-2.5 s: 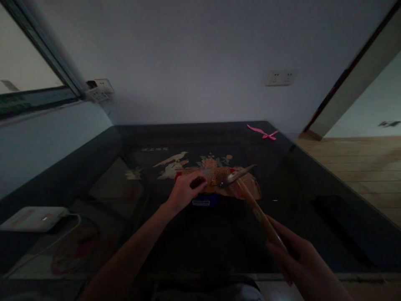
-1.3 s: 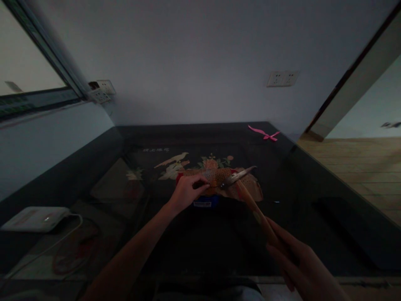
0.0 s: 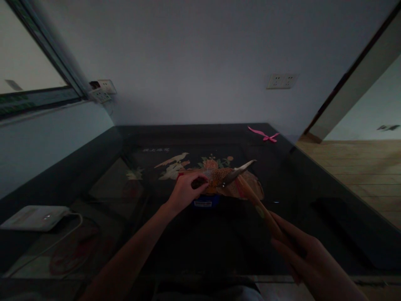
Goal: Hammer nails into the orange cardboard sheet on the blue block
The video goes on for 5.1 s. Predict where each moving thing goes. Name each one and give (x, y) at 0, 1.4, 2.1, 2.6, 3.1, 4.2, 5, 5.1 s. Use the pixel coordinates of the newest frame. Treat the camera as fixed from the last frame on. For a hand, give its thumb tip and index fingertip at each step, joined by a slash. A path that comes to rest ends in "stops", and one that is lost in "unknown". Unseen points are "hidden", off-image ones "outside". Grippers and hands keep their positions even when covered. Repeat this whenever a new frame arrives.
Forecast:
left hand: (208, 184)/(208, 182) (217, 180)/(218, 181) (220, 181)/(224, 181) (218, 181)/(223, 179) (213, 179)/(221, 178) (215, 179)/(216, 180) stops

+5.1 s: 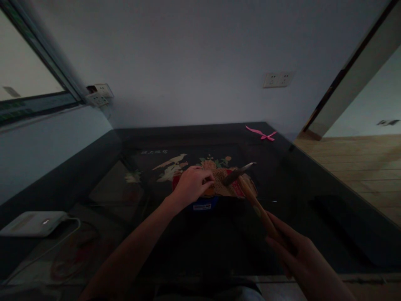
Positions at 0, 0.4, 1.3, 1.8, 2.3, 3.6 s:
wooden-handled hammer: (258, 208) (257, 209) (259, 210) (271, 207) (310, 212) (284, 224)
left hand: (212, 182)/(212, 183) (212, 181)/(213, 183) (207, 181)/(210, 174) (178, 183)/(180, 174) (188, 209)/(188, 175) (225, 189)/(228, 162)
right hand: (266, 236)/(258, 212) (267, 237)/(256, 212) (269, 238)/(259, 213) (276, 236)/(271, 212) (308, 245)/(302, 219) (294, 232)/(289, 222)

